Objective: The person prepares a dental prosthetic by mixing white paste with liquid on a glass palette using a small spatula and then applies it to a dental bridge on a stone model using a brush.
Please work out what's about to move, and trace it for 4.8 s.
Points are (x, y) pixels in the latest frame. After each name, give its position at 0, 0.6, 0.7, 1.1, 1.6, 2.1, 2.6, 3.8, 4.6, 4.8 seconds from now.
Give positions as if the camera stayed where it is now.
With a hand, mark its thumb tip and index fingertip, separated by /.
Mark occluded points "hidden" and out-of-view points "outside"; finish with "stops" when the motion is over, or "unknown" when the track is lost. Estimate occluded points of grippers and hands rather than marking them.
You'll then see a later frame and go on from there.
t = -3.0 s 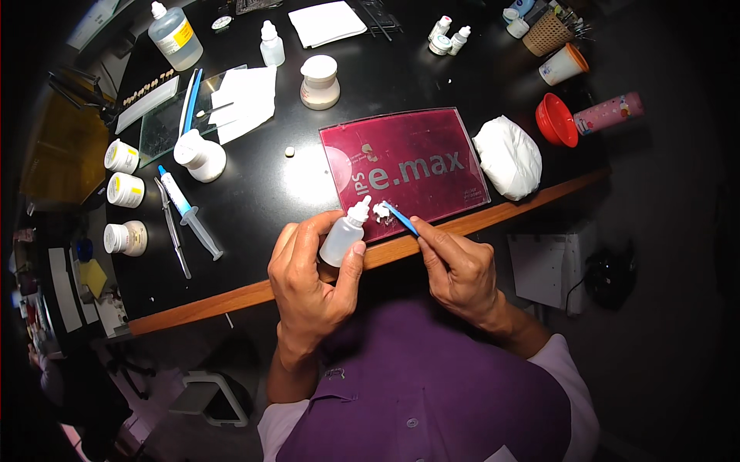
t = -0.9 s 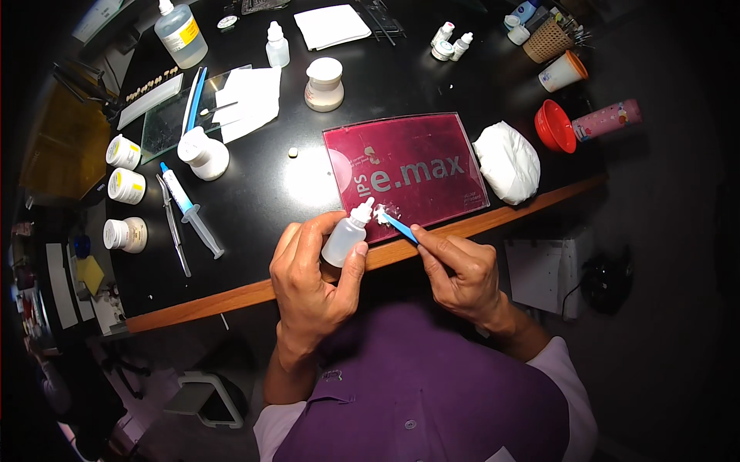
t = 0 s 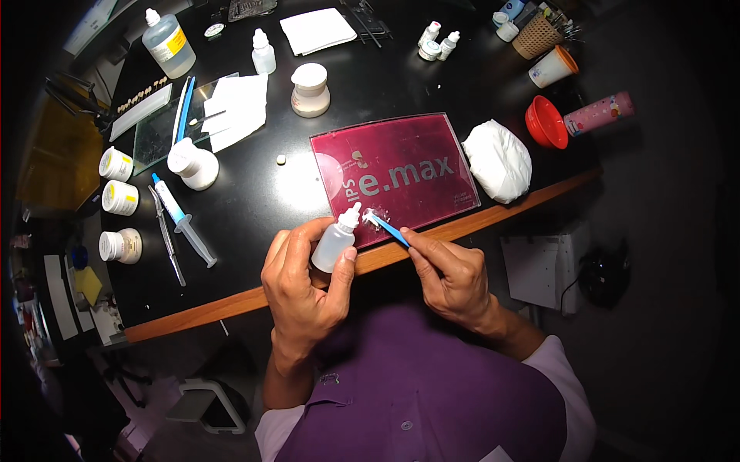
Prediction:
translucent dropper bottle with white nozzle: (335, 241) (335, 242) (334, 242) (335, 242) (334, 242) (337, 241) (334, 241) (334, 241) (311, 249) (311, 246)
blue mixing spatula: (393, 232) (392, 228) (392, 228) (391, 231) (388, 233) (398, 228) (391, 227) (391, 230) (572, 136) (557, 132)
left hand: (346, 245)/(332, 219) (345, 245)/(331, 219) (345, 245)/(331, 219) (346, 244)/(331, 219) (347, 245)/(330, 220) (350, 244)/(331, 219) (347, 243)/(330, 219) (346, 244)/(328, 219) (322, 251)/(301, 222) (321, 252)/(302, 223)
right hand: (412, 245)/(405, 222) (413, 247)/(403, 219) (414, 246)/(404, 220) (409, 249)/(401, 223) (410, 251)/(400, 228) (413, 244)/(406, 221) (416, 248)/(407, 223) (417, 256)/(403, 229) (575, 141)/(574, 137) (570, 129)/(570, 127)

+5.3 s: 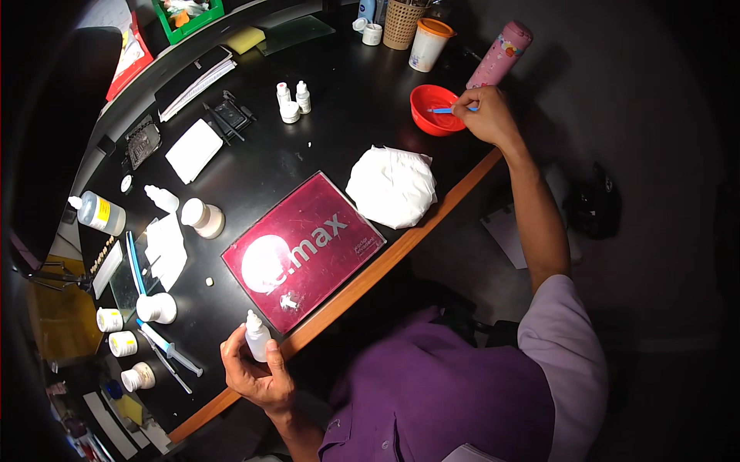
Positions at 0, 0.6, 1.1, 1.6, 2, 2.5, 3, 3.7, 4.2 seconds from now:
translucent dropper bottle with white nozzle: (258, 337) (222, 331) stops
blue mixing spatula: (451, 110) (472, 121) (447, 171) (458, 169) (465, 166) (453, 73) (429, 81) (407, 71) (337, 87)
red bowl: (437, 110) (437, 110) (437, 110) (437, 110) (437, 110) (437, 110) (438, 112) (418, 106) (356, 118)
left hand: (265, 339)/(244, 322) (234, 327)/(197, 313) (412, 250)/(402, 205) (422, 227)/(403, 190) (424, 229)/(400, 184) (306, 343)/(306, 338) (251, 365)/(249, 356) (251, 353)/(249, 344) (251, 351)/(247, 342)
right hand: (455, 103)/(456, 102) (475, 126)/(472, 123) (450, 183)/(448, 170) (462, 175)/(454, 171) (472, 170)/(476, 178) (426, 96)/(452, 78) (412, 120)/(456, 100) (400, 116)/(425, 89) (344, 134)/(369, 95)

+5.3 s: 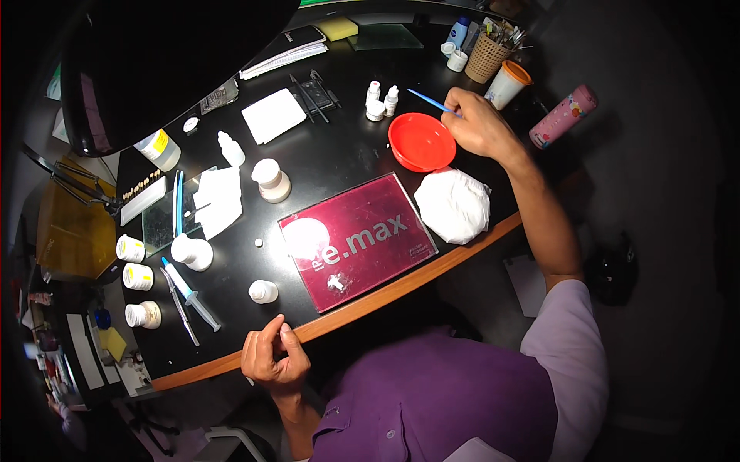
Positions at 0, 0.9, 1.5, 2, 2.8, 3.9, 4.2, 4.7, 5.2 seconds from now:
translucent dropper bottle with white nozzle: (264, 291) (264, 291) (266, 284) (340, 160) stops
blue mixing spatula: (441, 106) (428, 123) (433, 132) (433, 132) (433, 132) (433, 132) (433, 132) hidden hidden
dental stone models on metal articulator: (155, 37) (155, 37) (155, 37) (155, 37) (155, 37) (155, 37) (155, 37) (155, 37) (174, 11)
left hand: (279, 322)/(280, 313) (283, 323)/(281, 318) (276, 283)/(254, 268) (360, 158)/(353, 140) (319, 365)/(321, 372) (305, 337)/(304, 327) (263, 221)/(248, 220) (298, 226)/(280, 239) (300, 228)/(287, 240)
right hand: (448, 110)/(454, 107) (436, 126)/(448, 124) (533, 163)/(525, 165) (454, 267)/(459, 258) (405, 281)/(418, 262) (409, 313)/(403, 292) (429, 257)/(412, 245) (178, 20)/(170, 17) (178, 5)/outside

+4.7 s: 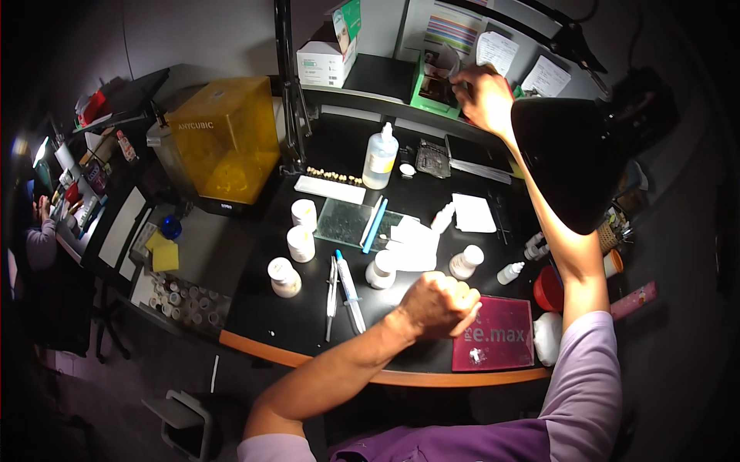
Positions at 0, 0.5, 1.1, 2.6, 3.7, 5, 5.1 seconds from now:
dental stone models on metal articulator: (438, 81) (440, 68) (449, 58) (448, 245) (456, 258) (426, 374) (424, 385)
folded paper slip: hidden hidden hidden (472, 69) (431, 70) hidden hidden
left hand: (479, 300)/(461, 302) (472, 302)/(460, 306) (471, 299)/(458, 302) (415, 218)/(445, 216) (442, 233)/(463, 233) (420, 352)/(401, 307) (424, 360)/(408, 314)
right hand: (463, 90)/(457, 80) (449, 67)/(448, 58) (461, 51)/(464, 48) (495, 133)/(496, 122) (460, 100)/(464, 88) (439, 374)/(427, 326) (440, 384)/(431, 339)

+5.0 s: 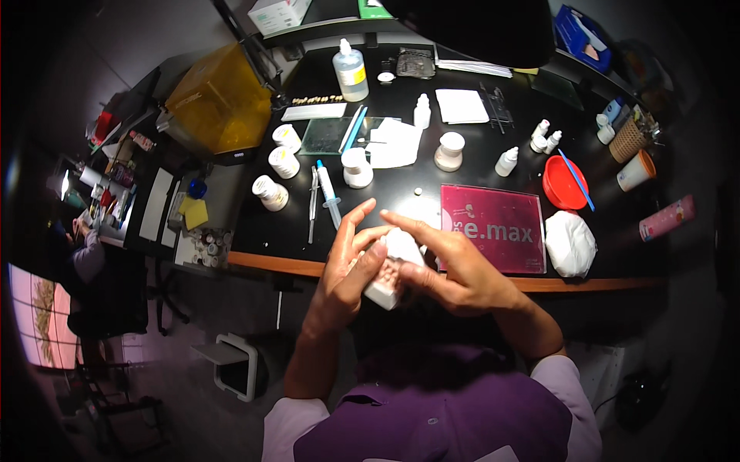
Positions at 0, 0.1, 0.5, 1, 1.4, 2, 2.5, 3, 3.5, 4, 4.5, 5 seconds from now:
dental stone models on metal articulator: (391, 268) (387, 280) (395, 267) (383, 257) (344, 259) (359, 269) (362, 268) (369, 265) (373, 266) (378, 274) stops
small white jar with open flip lid: (606, 134) (606, 134) (606, 134) (606, 134) (606, 134) (606, 134) (606, 134) (610, 133) (522, 149) (490, 167) (482, 147) (479, 146)
left hand: (377, 241)/(370, 202) (380, 249)/(377, 207) (324, 246)/(351, 210) (312, 278)/(344, 219) (292, 249)/(311, 203) (306, 261)/(315, 211) (309, 266)/(316, 215) (311, 265)/(323, 211) (317, 266)/(331, 210) (341, 279)/(339, 219) (347, 275)/(344, 219) (347, 280)/(349, 221)
right hand: (403, 268)/(389, 216) (404, 278)/(392, 229) (438, 253)/(440, 218) (418, 280)/(442, 241) (588, 191)/(594, 199) (618, 140)/(616, 139) (614, 138)/(613, 132) (618, 135)/(616, 124) (545, 159)/(544, 153) (508, 176)/(508, 171) (512, 162)/(505, 130) (484, 139)/(488, 123)

